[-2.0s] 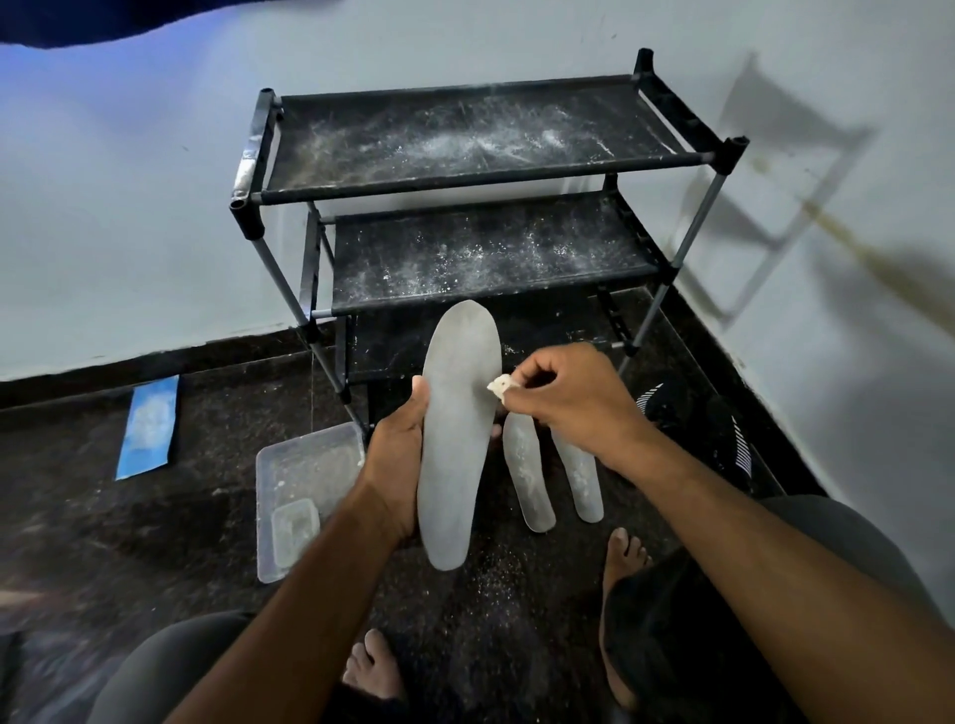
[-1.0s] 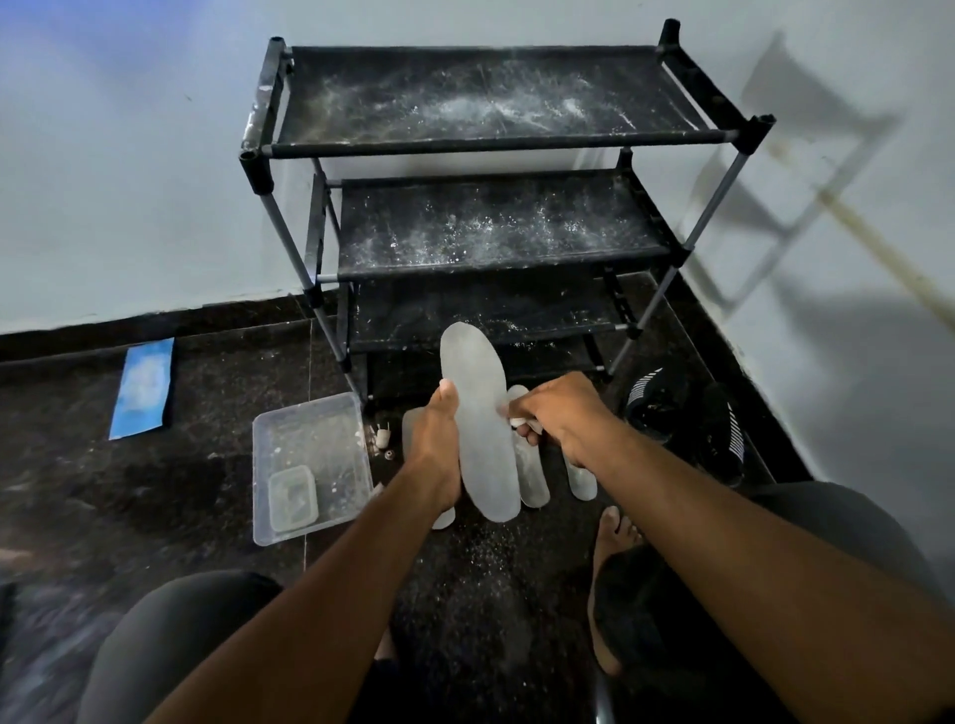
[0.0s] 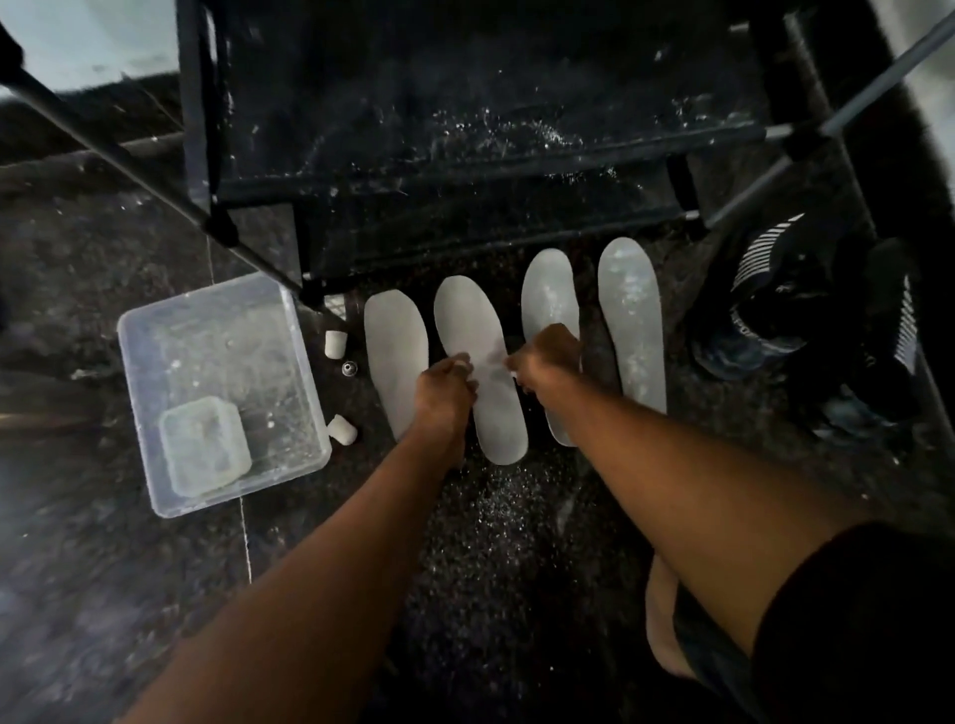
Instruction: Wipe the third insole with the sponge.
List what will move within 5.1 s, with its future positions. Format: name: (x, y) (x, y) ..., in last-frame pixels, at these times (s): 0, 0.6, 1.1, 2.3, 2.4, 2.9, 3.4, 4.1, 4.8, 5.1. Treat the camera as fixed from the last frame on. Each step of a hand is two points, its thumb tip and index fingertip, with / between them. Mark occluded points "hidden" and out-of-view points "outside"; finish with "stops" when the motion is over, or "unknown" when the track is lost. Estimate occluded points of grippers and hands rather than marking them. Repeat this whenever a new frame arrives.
plain grey insole: (482, 367) (490, 387) stops
powder-speckled grey insole: (551, 322) (551, 322) (553, 352) (598, 300) (554, 372) (470, 367) (528, 329) (613, 350) (541, 313) (519, 307)
small white sponge: (515, 373) (588, 341) (584, 362) hidden hidden hidden hidden hidden hidden hidden
left hand: (462, 367)/(473, 362) (517, 345)/(524, 345) (528, 352)/(542, 349) unknown
right hand: (505, 358)/(525, 359) (579, 330)/(601, 331) (577, 338)/(592, 346) unknown

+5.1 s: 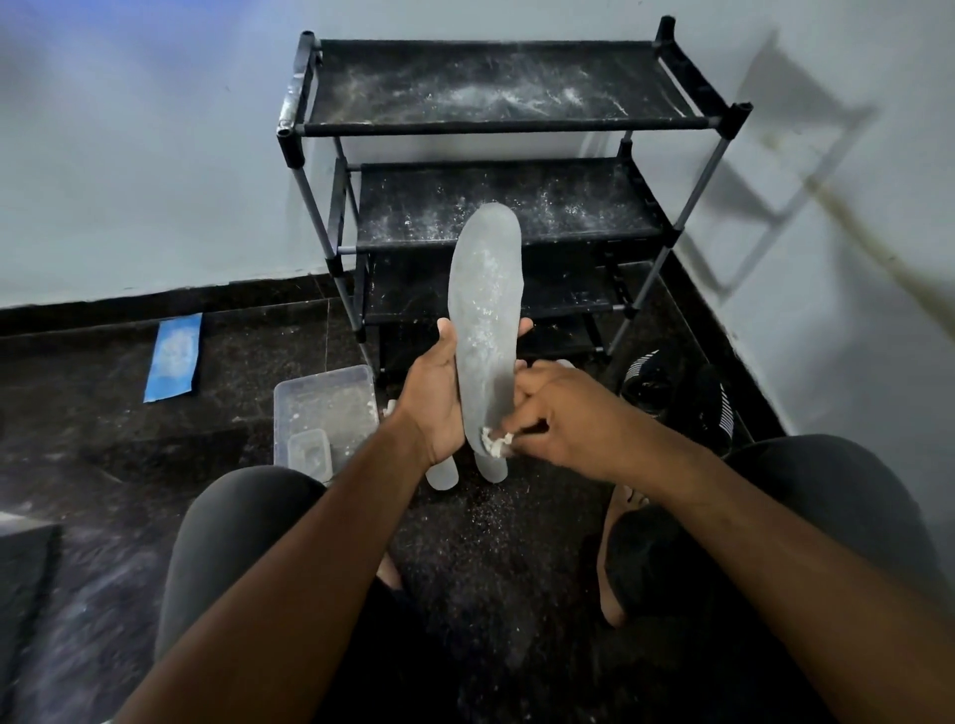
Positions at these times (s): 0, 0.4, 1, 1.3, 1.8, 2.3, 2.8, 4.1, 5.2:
powder-speckled grey insole: (486, 331) (490, 332) (503, 336) (508, 340) (508, 348) (512, 356) (513, 364) (496, 342) (487, 335)
small white sponge: (495, 443) (508, 440) (502, 428) (512, 370) (508, 395) (526, 334) (513, 341) (484, 415) (488, 411)
left hand: (446, 320)/(515, 330) (453, 321)/(513, 334) (463, 325)/(524, 342) (473, 329)/(523, 346) (474, 329)/(525, 348) (482, 333)/(530, 354) (490, 339)/(538, 356) (456, 324)/(517, 341) (450, 320)/(515, 337)
right hand: (493, 445)/(487, 434) (505, 441)/(494, 428) (504, 431)/(495, 421) (508, 378)/(504, 367) (506, 396)/(505, 389) (524, 338)/(525, 333) (508, 344)/(504, 339) (480, 420)/(480, 416) (491, 424)/(487, 419)

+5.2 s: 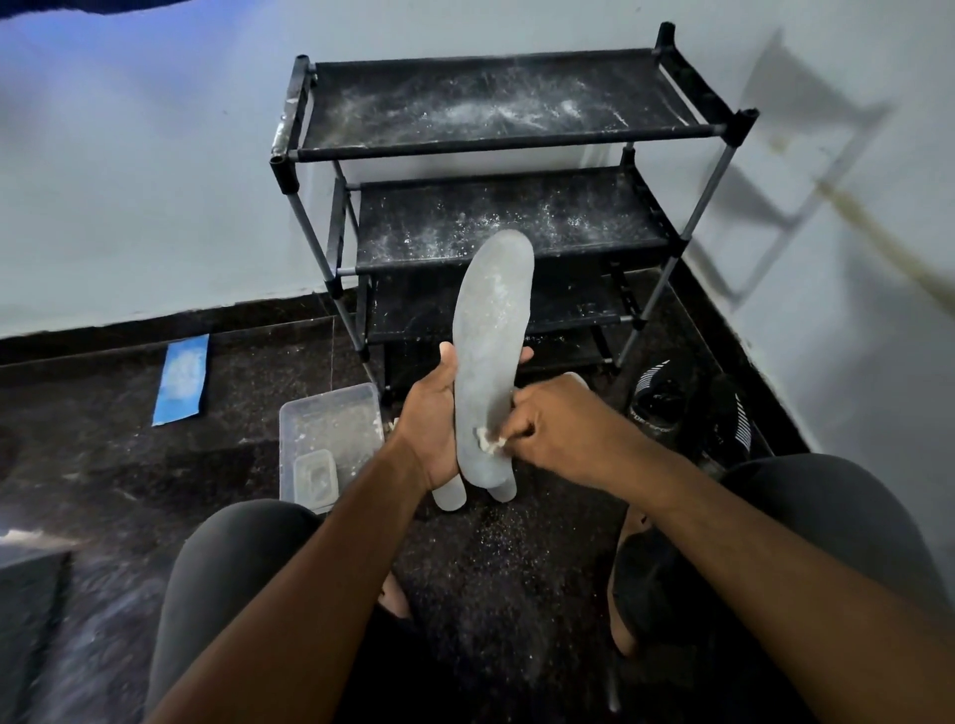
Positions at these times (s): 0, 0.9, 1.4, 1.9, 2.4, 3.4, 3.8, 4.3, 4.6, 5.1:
powder-speckled grey insole: (488, 358) (496, 382) (500, 392) (506, 397) (511, 400) (512, 406) (510, 409) (504, 404) (516, 413) (515, 419)
small white sponge: (489, 440) (493, 445) (503, 398) (532, 356) (533, 364) (530, 360) (526, 369) (491, 406) (533, 349) (510, 369)
left hand: (448, 344)/(517, 359) (461, 357)/(515, 366) (469, 356)/(521, 376) (477, 360)/(526, 380) (480, 362)/(529, 383) (486, 363)/(528, 382) (488, 363)/(530, 385) (484, 364)/(527, 388) (487, 364)/(535, 396) (499, 372)/(544, 403)
right hand: (493, 454)/(488, 450) (494, 456)/(496, 447) (505, 405)/(509, 402) (526, 357)/(540, 377) (530, 371)/(532, 378) (532, 365)/(526, 361) (528, 374)/(525, 376) (499, 410)/(493, 405) (533, 351)/(532, 340) (521, 372)/(511, 361)

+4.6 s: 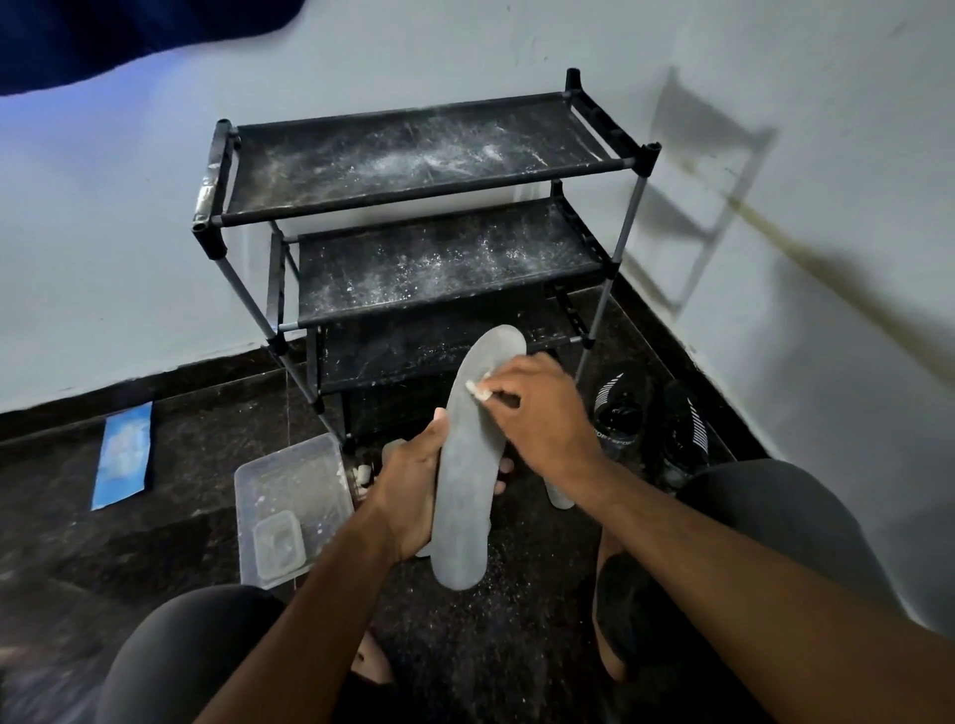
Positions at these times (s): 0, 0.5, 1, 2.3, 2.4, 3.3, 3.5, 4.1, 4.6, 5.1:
small white sponge: (479, 390) (458, 412) (474, 388) (514, 353) (503, 363) (505, 358) (475, 381) (509, 365) (502, 377) (514, 361)
right hand: (479, 392)/(477, 380) (469, 414)/(458, 405) (480, 388)/(473, 379) (521, 353)/(519, 338) (508, 368)/(503, 349) (511, 367)/(508, 348) (483, 390)/(477, 373) (513, 367)/(511, 354) (503, 386)/(500, 359) (521, 363)/(512, 358)

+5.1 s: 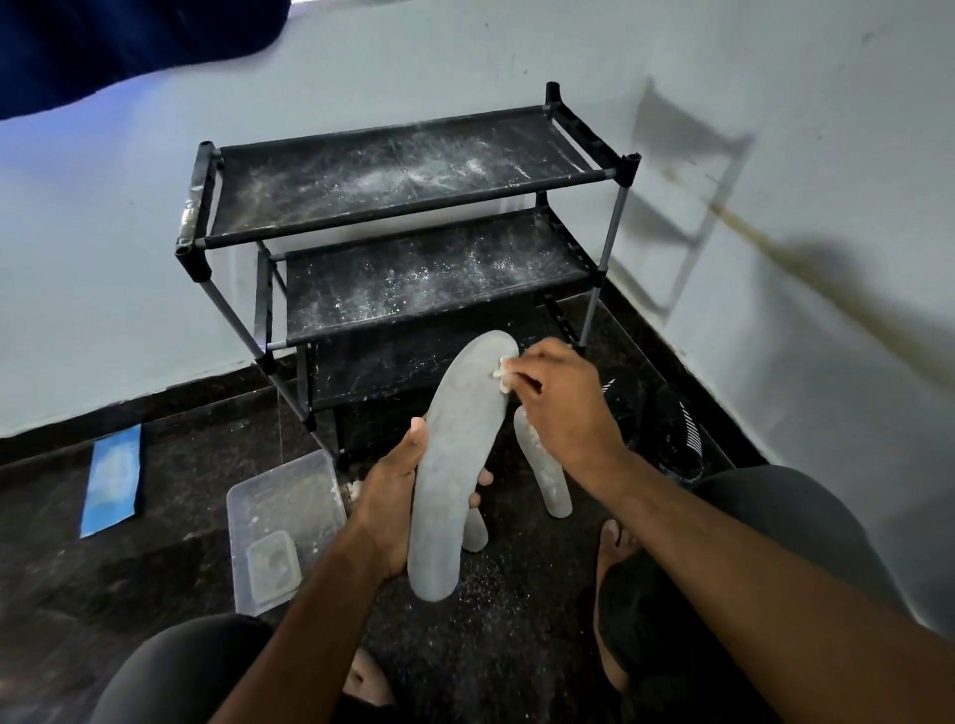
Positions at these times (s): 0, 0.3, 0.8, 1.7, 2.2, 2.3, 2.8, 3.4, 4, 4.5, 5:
powder-speckled grey insole: (452, 463) (450, 464) (457, 473) (463, 479) (461, 476) (463, 477) (459, 472) (449, 464) (448, 461) (453, 467) (459, 477)
small white sponge: (503, 375) (464, 436) (500, 375) (485, 390) (484, 389) (472, 408) (487, 408) (452, 462) (478, 404) (488, 391) (467, 404)
left hand: (422, 420)/(472, 436) (426, 419)/(470, 431) (431, 422)/(475, 441) (443, 427)/(493, 464) (432, 426)/(489, 463) (439, 426)/(496, 466) (430, 420)/(486, 452) (418, 422)/(467, 443) (411, 419)/(466, 441) (419, 423)/(469, 446) (429, 426)/(481, 456)
right hand: (510, 376)/(500, 372) (473, 434)/(469, 436) (507, 377)/(501, 377) (494, 389)/(483, 384) (485, 390)/(478, 381) (477, 409)/(470, 403) (490, 405)/(484, 395) (456, 461)/(446, 451) (482, 403)/(476, 394) (489, 389)/(483, 378) (473, 405)/(464, 398)

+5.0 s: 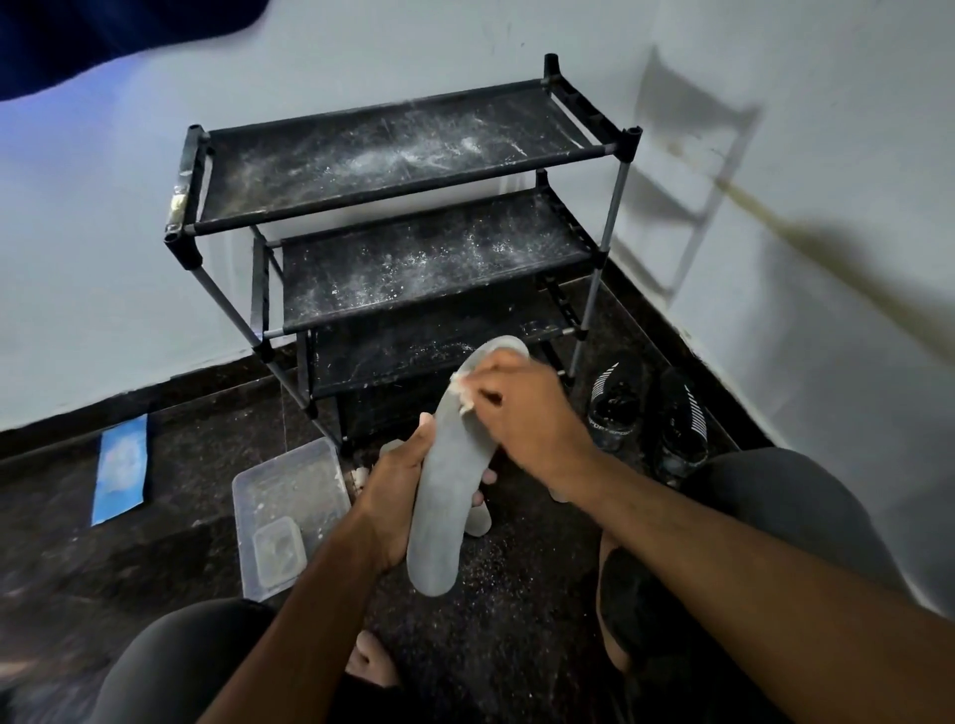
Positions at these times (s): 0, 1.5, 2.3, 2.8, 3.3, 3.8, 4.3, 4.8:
powder-speckled grey insole: (455, 463) (443, 418) (414, 392) (402, 394) (398, 392) (414, 395) (410, 394) (429, 405)
small white sponge: (463, 390) (433, 411) (416, 513) (430, 518) (433, 511) (431, 475) (430, 458) (452, 399)
left hand: (424, 412)/(478, 442) (406, 389)/(464, 398) (368, 377)/(441, 390) (353, 383)/(427, 392) (350, 383)/(420, 390) (369, 384)/(437, 391) (364, 383)/(430, 388) (388, 385)/(443, 392)
right hand: (468, 391)/(459, 384) (439, 414)/(432, 401) (416, 506)/(411, 495) (432, 514)/(427, 503) (436, 505)/(426, 499) (437, 469)/(429, 462) (437, 454)/(432, 446) (456, 396)/(453, 385)

